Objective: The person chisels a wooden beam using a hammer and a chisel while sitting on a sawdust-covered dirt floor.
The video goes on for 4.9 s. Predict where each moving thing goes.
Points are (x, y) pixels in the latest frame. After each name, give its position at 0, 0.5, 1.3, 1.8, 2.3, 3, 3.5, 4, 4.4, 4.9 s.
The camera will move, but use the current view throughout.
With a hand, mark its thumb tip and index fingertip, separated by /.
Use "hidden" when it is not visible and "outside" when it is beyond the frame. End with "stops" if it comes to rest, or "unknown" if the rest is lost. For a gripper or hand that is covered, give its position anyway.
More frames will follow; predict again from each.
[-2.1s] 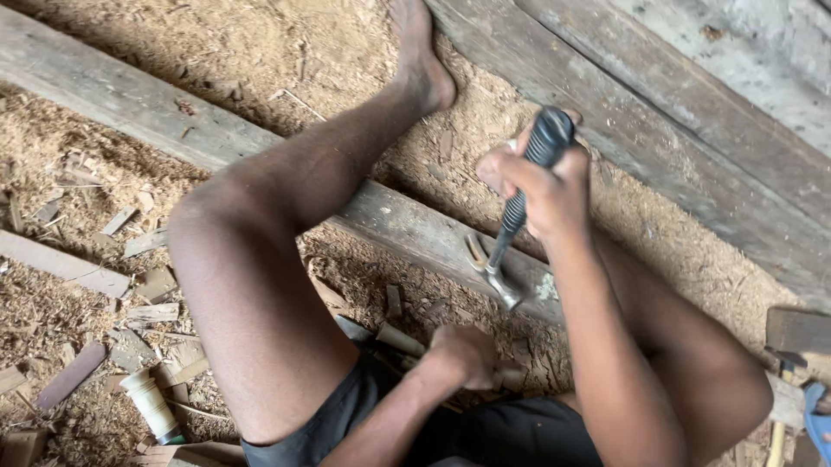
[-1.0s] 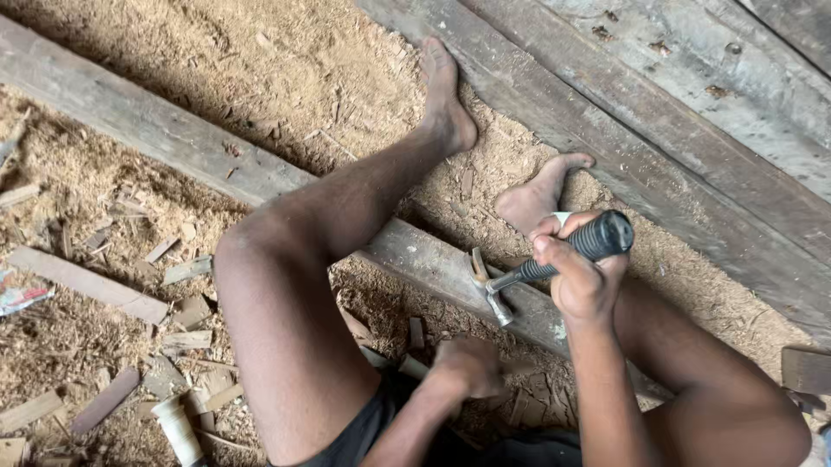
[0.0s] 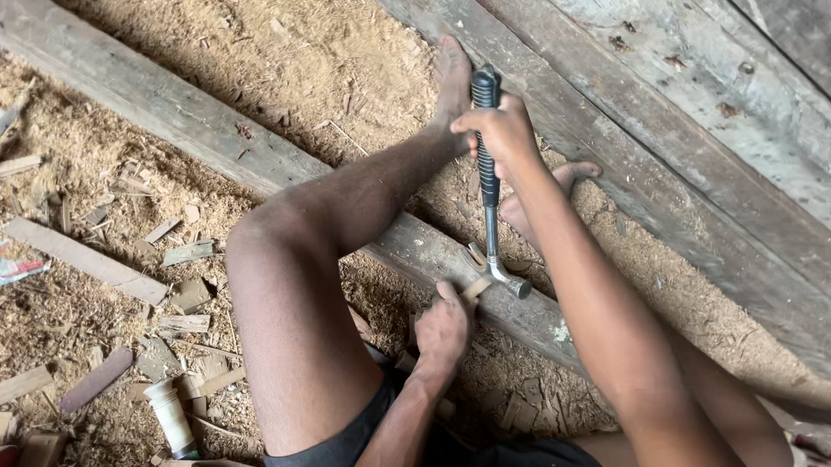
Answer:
claw hammer with black ribbed grip: (490, 188) (609, 273) (651, 341) (605, 309) (527, 255) (600, 312) (587, 310) (629, 352) (669, 363) (650, 313)
short flat wooden stick: (473, 291) (470, 284) (513, 391) (525, 395) (523, 373) (557, 361) (564, 372) (581, 373) (583, 368) (586, 362)
left hand: (474, 293)/(447, 296) (477, 291)/(445, 294) (529, 390)/(500, 383) (546, 404)/(521, 381) (571, 388)/(553, 387) (580, 385)/(557, 404) (577, 369)/(561, 371) (469, 32)/(470, 54) (480, 46)/(479, 81) (485, 59)/(486, 87)
right hand: (456, 128)/(468, 119) (630, 246)/(653, 238) (631, 316)/(633, 308) (586, 329)/(579, 320) (517, 278)/(520, 271) (569, 291)/(570, 269) (557, 315)/(554, 303) (602, 362)/(608, 356) (633, 368)/(641, 357) (613, 319)/(626, 315)

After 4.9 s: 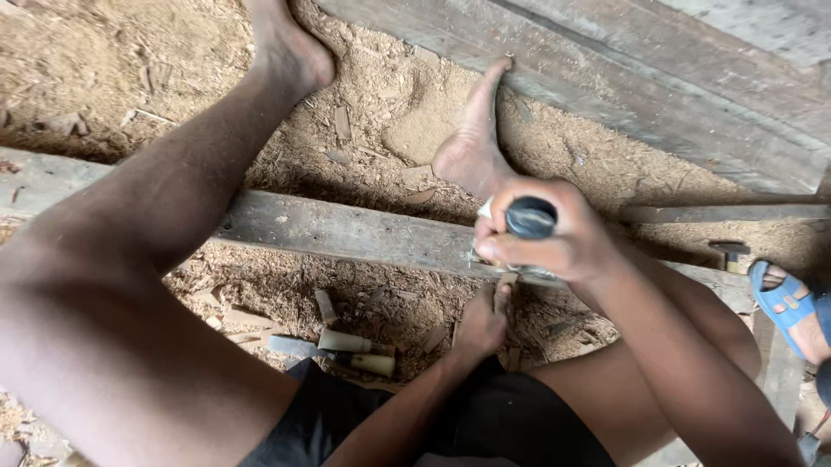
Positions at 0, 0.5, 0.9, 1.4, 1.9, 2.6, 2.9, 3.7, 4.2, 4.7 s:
claw hammer with black ribbed grip: (527, 233) (464, 206) (474, 224) (557, 278) (624, 295) (510, 351) hidden hidden hidden (518, 411)
short flat wooden stick: (504, 291) (489, 266) (492, 285) (483, 307) (471, 273) (381, 303) stops
long weathered wooden beam: (299, 224) (299, 224) (299, 224) (299, 224) (299, 224) (299, 224) (299, 224) (574, 333) (425, 264) (276, 221)
left hand: outside/(309, 10) outside outside outside outside (347, 4)/(367, 32) (357, 11)/(363, 39) outside (480, 166)/(499, 120) (353, 290)/(346, 287)
right hand: (490, 253)/(506, 242) (403, 180)/(410, 169) (426, 212)/(431, 202) (543, 309)/(553, 291) (634, 251)/(622, 230) (715, 48)/(662, 49) (724, 79)/(672, 86) (686, 120)/(661, 134) (613, 166)/(605, 162) (491, 441)/(504, 423)

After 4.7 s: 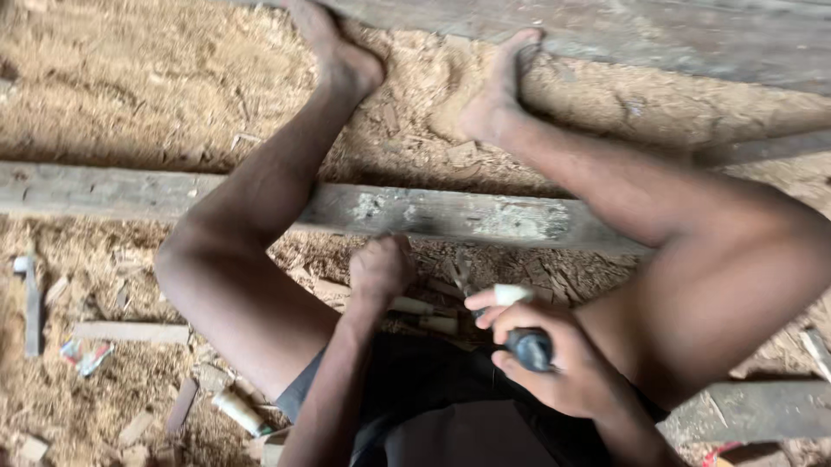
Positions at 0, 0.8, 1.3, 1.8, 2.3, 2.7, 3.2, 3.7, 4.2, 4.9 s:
claw hammer with black ribbed grip: (517, 337) (489, 242) (484, 299) (510, 315) (589, 293) (611, 311) (571, 311) (581, 302) (574, 301) (477, 265)
wide chisel with pale handle: (413, 319) (413, 319) (413, 319) (388, 314) (425, 271) (442, 249) (440, 227) (430, 233) (431, 276) (309, 331)
long weathered wooden beam: (344, 208) (315, 210) stops
left hand: (404, 257)/(398, 256) (436, 300)/(433, 299) (423, 321)/(412, 307) (426, 326)/(424, 304) (460, 274)/(483, 252) (489, 256)/(505, 231) (486, 231)/(497, 218) (479, 236)/(492, 227) (485, 295)/(483, 277) (423, 277)/(427, 257)
right hand: (493, 364)/(501, 346) (500, 273)/(501, 252) (508, 316)/(475, 291) (503, 335)/(512, 274) (572, 329)/(567, 311) (581, 344)/(583, 326) (538, 329)/(553, 317) (549, 322)/(562, 311) (544, 310)/(557, 304) (569, 291)/(494, 263)

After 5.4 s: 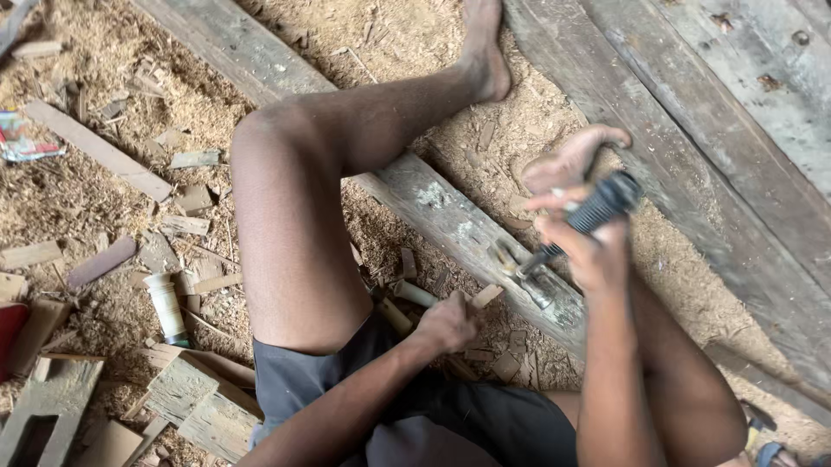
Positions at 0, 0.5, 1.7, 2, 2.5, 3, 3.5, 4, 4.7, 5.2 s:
claw hammer with black ribbed grip: (569, 233) (457, 169) (618, 333) (502, 201) (480, 124) (563, 150) (500, 128) (489, 131) (465, 120) (457, 131)
short flat wooden stick: (483, 300) (479, 266) (492, 267) (386, 198) (399, 195) (437, 206) (424, 205) (430, 204) (429, 198) (449, 232)
left hand: (480, 313)/(464, 313) (473, 278)/(462, 283) (481, 281)/(480, 272) (394, 213)/(409, 227) (407, 213)/(418, 225) (436, 222)/(447, 236) (429, 224)/(445, 235) (436, 221)/(447, 237) (431, 216)/(445, 231) (449, 248)/(439, 256)
right hand: (546, 224)/(557, 203) (424, 136)/(423, 125) (625, 321)/(649, 316) (482, 167)/(497, 161) (464, 60)/(481, 56) (594, 102)/(628, 100) (503, 67)/(539, 53) (484, 71)/(512, 52) (452, 70)/(470, 41) (434, 107)/(442, 46)

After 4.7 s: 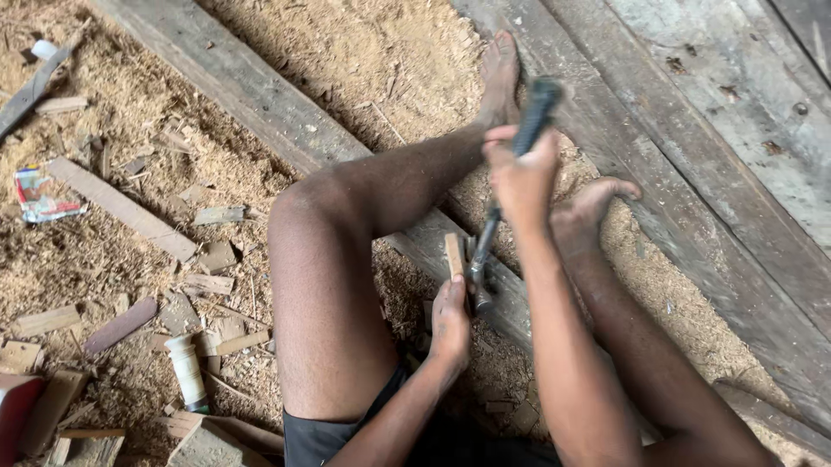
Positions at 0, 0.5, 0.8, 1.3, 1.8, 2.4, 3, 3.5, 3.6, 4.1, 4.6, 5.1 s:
claw hammer with black ribbed grip: (504, 195) (502, 210) (458, 186) (499, 193) (686, 401) (632, 355) (659, 359) (568, 305) (569, 309) (493, 247) (575, 277) (678, 422)
short flat wooden stick: (454, 259) (470, 291) (479, 289) (466, 272) (498, 308) (498, 363) (532, 347) (505, 398) (501, 397) (523, 375) (515, 346) (515, 330)
left hand: (455, 278)/(470, 294) (471, 310)/(458, 315) (476, 305)/(460, 307) (468, 278)/(447, 281) (484, 323)/(465, 318) (487, 357)/(462, 357) (507, 361)/(501, 374) (500, 396)/(469, 392) (488, 391)/(472, 376) (513, 383)/(496, 379) (511, 355)/(489, 356) (509, 349)/(490, 346)
right hand: (495, 147)/(515, 122) (481, 186)/(492, 129) (421, 156)/(417, 119) (477, 162)/(479, 130) (729, 391)/(767, 401) (607, 348)/(613, 334) (640, 346)/(661, 326) (544, 308)/(542, 303) (543, 312)/(538, 307) (477, 246)/(479, 236) (551, 261)/(557, 236) (712, 438)/(749, 438)

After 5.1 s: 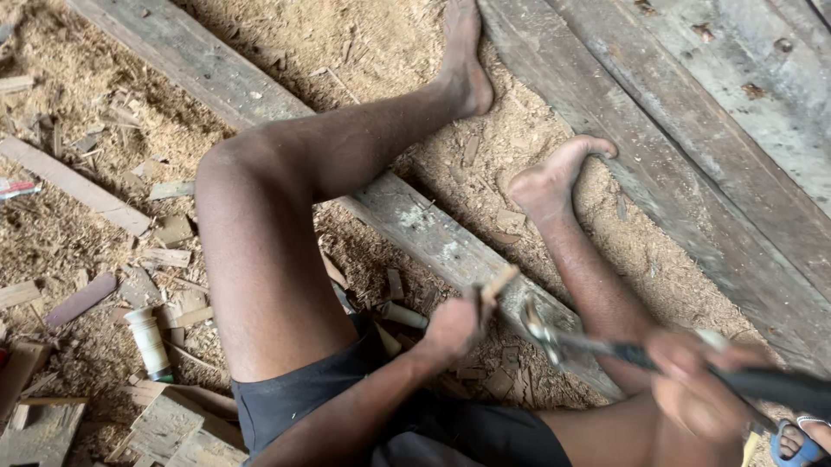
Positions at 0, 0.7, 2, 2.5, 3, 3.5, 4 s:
claw hammer with black ribbed grip: (656, 359) (684, 359) outside (766, 425) (557, 239) (491, 201) (533, 218)
short flat wooden stick: (497, 285) (496, 294) hidden hidden (475, 275) (442, 268) (416, 263)
long weathered wooden beam: (384, 205) (384, 205) (415, 224) (416, 201) (422, 185) stops
left hand: (491, 304)/(474, 303) (482, 306)/(476, 290) (486, 322)/(526, 291) (476, 251)/(501, 228) (481, 313)/(484, 267) (517, 266)/(531, 249) (443, 292)/(433, 280)
right hand: (691, 372)/(726, 369) (681, 346)/(714, 345) outside (727, 407)/(761, 416) (534, 235)/(540, 220) (471, 197)/(478, 198) (503, 209)/(507, 195)

